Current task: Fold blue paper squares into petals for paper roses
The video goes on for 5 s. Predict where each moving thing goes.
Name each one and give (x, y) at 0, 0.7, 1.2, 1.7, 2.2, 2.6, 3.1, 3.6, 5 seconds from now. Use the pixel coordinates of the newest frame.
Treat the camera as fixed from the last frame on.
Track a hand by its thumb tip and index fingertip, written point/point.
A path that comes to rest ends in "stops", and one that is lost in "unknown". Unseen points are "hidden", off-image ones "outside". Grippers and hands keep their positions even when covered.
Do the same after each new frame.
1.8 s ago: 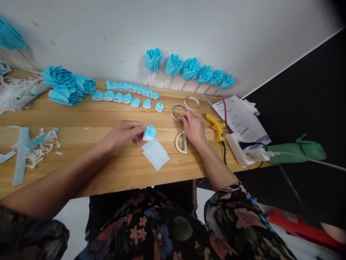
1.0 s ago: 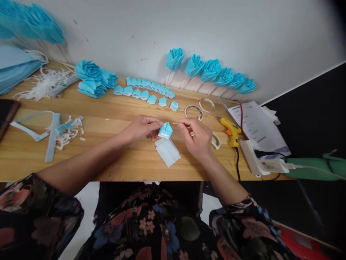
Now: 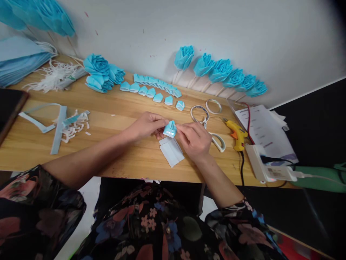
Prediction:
folded blue paper petal: (170, 129) (168, 131) (165, 132) (169, 126) (168, 129) (174, 122) (174, 131) (176, 127) (176, 125)
left hand: (169, 121)/(166, 131) (174, 125)/(168, 131) (170, 125)/(167, 131) (173, 122)/(168, 127) (170, 124)/(167, 130) (173, 125)/(168, 129) (175, 132)/(168, 134) (174, 131)/(168, 134) (173, 129)/(165, 132)
right hand: (179, 129)/(174, 128) (178, 130)/(170, 130) (175, 131)/(168, 132) (176, 126)/(173, 133) (171, 132)/(175, 135) (177, 126)/(179, 131) (174, 129)/(172, 121) (180, 124)/(176, 117) (178, 127)/(175, 117)

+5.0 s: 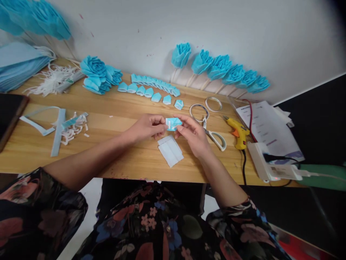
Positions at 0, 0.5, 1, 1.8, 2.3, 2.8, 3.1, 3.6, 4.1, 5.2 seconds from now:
folded blue paper petal: (174, 124) (172, 126) (173, 130) (171, 129) (171, 123) (168, 119) (168, 118) (166, 121) (169, 113) (168, 115)
left hand: (171, 129)/(163, 131) (170, 131)/(163, 133) (171, 131)/(166, 135) (166, 128)/(162, 131) (169, 120)/(163, 128) (168, 127)/(165, 127) (165, 125)/(161, 126) (165, 126)/(161, 127) (166, 122)/(165, 123) (166, 123)/(164, 124)
right hand: (175, 126)/(173, 117) (173, 129)/(171, 117) (175, 127)/(172, 119) (180, 121)/(173, 117) (175, 124)/(175, 128) (168, 125)/(175, 129) (169, 123)/(175, 128) (170, 124)/(172, 128) (171, 120)/(171, 124) (169, 124)/(168, 125)

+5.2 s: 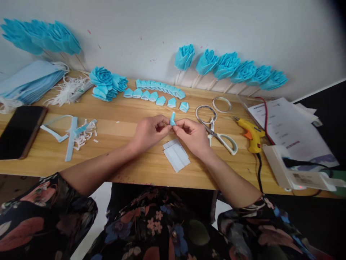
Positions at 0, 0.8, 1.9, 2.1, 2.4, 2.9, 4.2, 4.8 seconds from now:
left hand: (170, 127)/(169, 129) (166, 123)/(166, 126) (147, 120)/(150, 117) (171, 115)/(173, 122) (174, 120)/(169, 126) (172, 121)/(166, 127) (170, 123)/(169, 125) (168, 120)/(168, 124)
right hand: (174, 128)/(173, 130) (176, 123)/(176, 126) (180, 122)/(180, 124) (180, 122)/(180, 123) (188, 115)/(179, 118) (179, 121)/(178, 126) (176, 126)/(172, 128) (176, 125)/(173, 126)

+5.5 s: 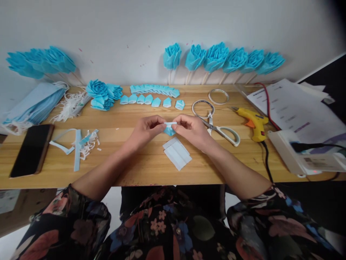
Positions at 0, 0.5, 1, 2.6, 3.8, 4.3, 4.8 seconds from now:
folded blue paper petal: (169, 129) (168, 128) (170, 125) (168, 125) (213, 86) (216, 93) (214, 94)
left hand: (168, 125)/(166, 129) (165, 124)/(163, 127) (166, 125)/(166, 127) (84, 134)/(80, 119) (169, 109)/(166, 117) (170, 96)/(170, 102) (162, 88)/(163, 92)
right hand: (171, 127)/(174, 129) (174, 123)/(172, 128) (173, 125)/(173, 128) (172, 124)/(171, 124) (221, 79)/(220, 84) (221, 87)/(220, 91) (219, 88)/(217, 92)

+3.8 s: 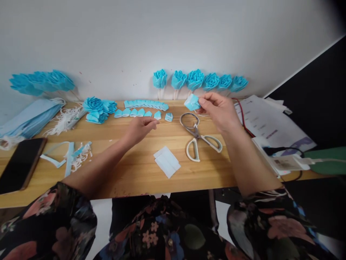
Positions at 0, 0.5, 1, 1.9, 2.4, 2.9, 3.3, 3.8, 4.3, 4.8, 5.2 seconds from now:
folded blue paper petal: (192, 103) (196, 108) (194, 109) (179, 119) (125, 129) stops
folded blue paper petal: (169, 117) (169, 117) (169, 117) (169, 117) (169, 117) (169, 117) (169, 117) (169, 117) (165, 119) (158, 128) (157, 130)
left hand: (158, 121)/(156, 128) (160, 110)/(160, 115) (152, 103)/(154, 106) (137, 118)/(138, 121) (98, 112)/(103, 114) (112, 134)/(113, 136) (90, 142)/(91, 135) (151, 143)/(154, 143) (159, 132)/(161, 131) (158, 132)/(154, 136) (157, 133)/(154, 136)
right hand: (197, 98)/(198, 101) (200, 103)/(200, 106) (198, 104)/(197, 107) (181, 115)/(182, 116) (125, 121)/(127, 125) (143, 108)/(138, 106) (199, 111)/(194, 106) (175, 114)/(171, 113) (167, 120)/(167, 117) (159, 128)/(157, 118) (163, 127)/(159, 119)

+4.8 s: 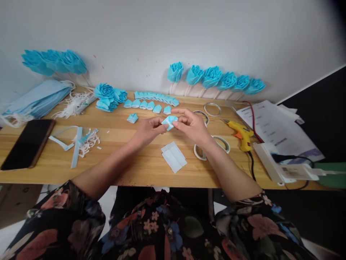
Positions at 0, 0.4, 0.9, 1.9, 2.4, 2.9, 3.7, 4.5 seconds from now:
pale blue paper square: (175, 157) (175, 157) (175, 157) (175, 156) (174, 142) (173, 136) (166, 115) (166, 116)
left hand: (170, 126)/(164, 130) (169, 127)/(164, 130) (169, 125)/(164, 129) (164, 120)/(163, 126) (167, 126)/(169, 125) (170, 135)/(169, 136) (164, 118)/(165, 119) (166, 117)/(166, 122)
right hand: (171, 123)/(170, 113) (175, 122)/(171, 114) (178, 119)/(173, 114) (175, 147)/(176, 145) (175, 134)/(172, 134) (169, 128)/(164, 118) (174, 123)/(172, 122) (175, 119)/(175, 119)

